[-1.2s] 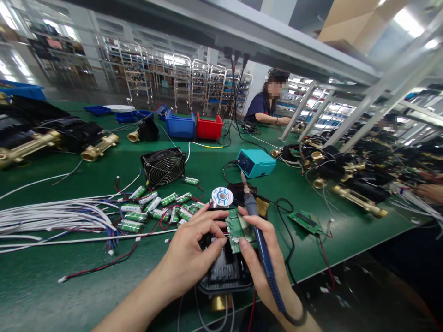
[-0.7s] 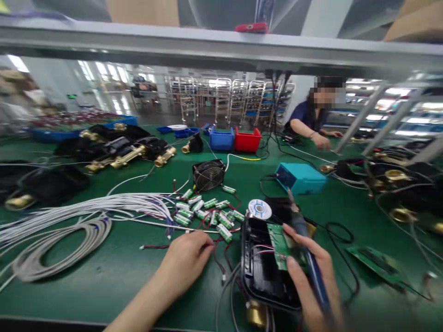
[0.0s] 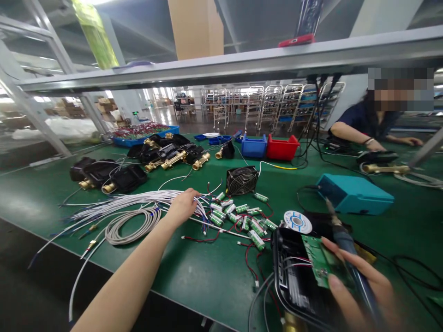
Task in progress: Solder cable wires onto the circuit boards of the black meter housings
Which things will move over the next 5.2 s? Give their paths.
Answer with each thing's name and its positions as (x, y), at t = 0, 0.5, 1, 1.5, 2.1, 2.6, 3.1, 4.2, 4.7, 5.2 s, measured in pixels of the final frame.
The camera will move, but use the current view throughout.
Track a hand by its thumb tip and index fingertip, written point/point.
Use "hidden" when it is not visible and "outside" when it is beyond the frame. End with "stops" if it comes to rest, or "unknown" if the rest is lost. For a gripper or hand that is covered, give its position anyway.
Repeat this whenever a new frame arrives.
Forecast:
blue soldering iron: (351, 258) (348, 258) (349, 258) (355, 276) (358, 272) (328, 261) (351, 288) (372, 273) (425, 307) (419, 303)
green circuit board with LCD: (321, 261) (319, 260) (320, 259) (324, 263) (329, 265) (313, 255) (322, 262) (301, 241) stops
long white cable: (149, 206) (149, 206) (147, 204) (162, 205) (208, 217) (205, 214) (201, 214) (200, 208) stops
left hand: (202, 201)/(201, 196) (199, 202)/(199, 197) (206, 206)/(201, 209) (260, 218)/(257, 228) (311, 247)/(298, 246) (300, 249)/(292, 248) (286, 233)/(284, 237) (275, 231)/(271, 233) stops
right hand: (328, 269)/(332, 249) (327, 269)/(331, 249) (327, 270)/(332, 249) (330, 272)/(330, 249) (324, 247)/(314, 231) (308, 247)/(302, 253) (315, 278)/(323, 255) (338, 252)/(331, 231) (409, 283)/(371, 272) (394, 275)/(362, 268)

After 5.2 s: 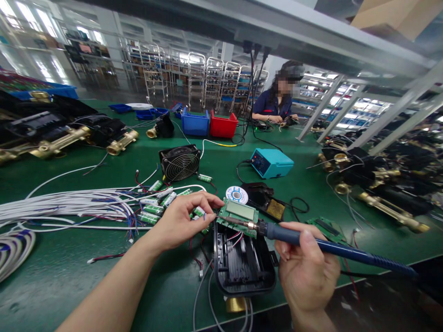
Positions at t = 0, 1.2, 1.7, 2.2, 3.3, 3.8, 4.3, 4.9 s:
blue soldering iron: (315, 243) (324, 245) (302, 237) (224, 231) (247, 229) (321, 239) (320, 242) (315, 240)
green circuit board with LCD: (238, 218) (239, 219) (238, 217) hidden (224, 216) (238, 217) stops
long white cable: (80, 227) (78, 228) (68, 229) (60, 230) (65, 231) (74, 229) stops
right hand: (302, 226)/(283, 227) (316, 228)/(294, 223) (288, 231)/(291, 213) (210, 220)/(209, 223) (229, 210)/(223, 211) (315, 227)/(297, 218) (307, 223)/(287, 227) (300, 221)/(282, 227)

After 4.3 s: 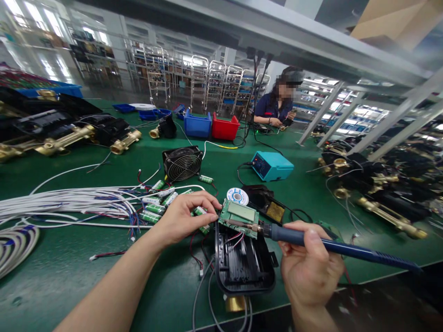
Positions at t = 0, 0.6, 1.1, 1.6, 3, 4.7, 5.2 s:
blue soldering iron: (318, 243) (314, 241) (314, 242) (319, 234) (291, 243) hidden hidden
green circuit board with LCD: (239, 219) (240, 218) (239, 219) (239, 218) (249, 228) hidden hidden
long white cable: (83, 224) (84, 224) (82, 224) (78, 225) (89, 229) outside outside
coiled grey sensor cable: (15, 249) (15, 249) (15, 249) (15, 249) (15, 249) outside outside
left hand: (217, 216)/(214, 219) (217, 215)/(215, 219) (216, 215)/(214, 220) (216, 215)/(214, 220) (228, 202)/(228, 205) outside outside
right hand: (306, 225)/(287, 228) (300, 222)/(282, 228) (299, 222)/(283, 230) (305, 216)/(290, 224) (264, 235)/(263, 218) unknown

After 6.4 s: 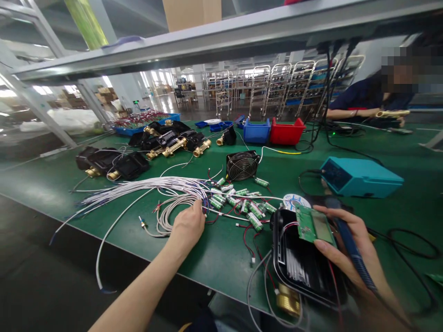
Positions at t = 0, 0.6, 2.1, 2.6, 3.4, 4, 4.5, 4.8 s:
blue soldering iron: (346, 240) (346, 239) (349, 240) (346, 239) (345, 241) (329, 235) (345, 243) (376, 255)
green circuit board with LCD: (315, 227) (314, 226) (317, 228) (313, 227) (310, 226) (306, 216) (305, 218) (310, 222)
coiled grey sensor cable: (177, 214) hidden (191, 228) (189, 231) (191, 232) (206, 215) (211, 213) (223, 212)
right hand: (313, 232)/(322, 210) (313, 231)/(322, 210) (315, 238)/(325, 213) (310, 238)/(320, 211) (310, 244)/(316, 211) (302, 223)/(296, 216) (317, 227)/(312, 231) (347, 233)/(335, 224)

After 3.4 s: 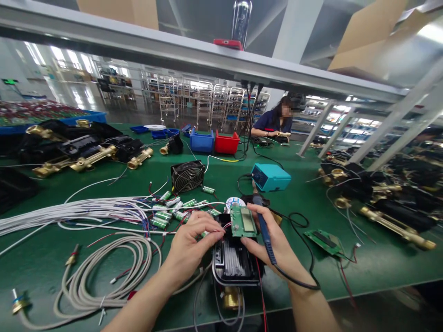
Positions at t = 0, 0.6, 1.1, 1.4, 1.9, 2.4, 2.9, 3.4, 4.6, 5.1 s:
blue soldering iron: (264, 227) (254, 226) (263, 229) (278, 232) (321, 233) (306, 227) (302, 228) (303, 228) (268, 226) (269, 227)
coiled grey sensor cable: (107, 277) (124, 256) (126, 254) (133, 252) (140, 248) (141, 247) (143, 247) (142, 247) (134, 247) (139, 246)
left hand: (223, 231)/(226, 236) (234, 224)/(232, 231) (234, 225)/(230, 231) (229, 223)/(228, 232) (230, 225)/(228, 233) (230, 226)/(228, 235) (229, 226)/(229, 235) (229, 226)/(229, 236) (219, 229)/(218, 230) (226, 228)/(230, 236)
right hand: (244, 237)/(246, 208) (237, 221)/(232, 217) (246, 222)/(244, 226) (264, 221)/(257, 216) (329, 223)/(306, 224) (308, 215)/(292, 225) (304, 215)/(288, 225) (304, 216)/(288, 225) (247, 226)/(250, 204) (248, 225)/(251, 206)

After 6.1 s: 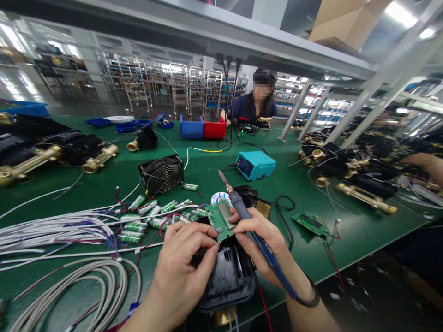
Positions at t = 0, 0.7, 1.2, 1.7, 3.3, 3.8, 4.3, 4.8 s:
blue soldering iron: (255, 232) (301, 218) (294, 219) (291, 220) (251, 221) stops
coiled grey sensor cable: (78, 296) (78, 300) (76, 299) (76, 299) (62, 321) (62, 321) (62, 321) (59, 328)
right hand: (238, 233)/(233, 235) (306, 211)/(286, 206) (297, 204)/(278, 217) (292, 205)/(275, 217) (232, 225)/(235, 204) stops

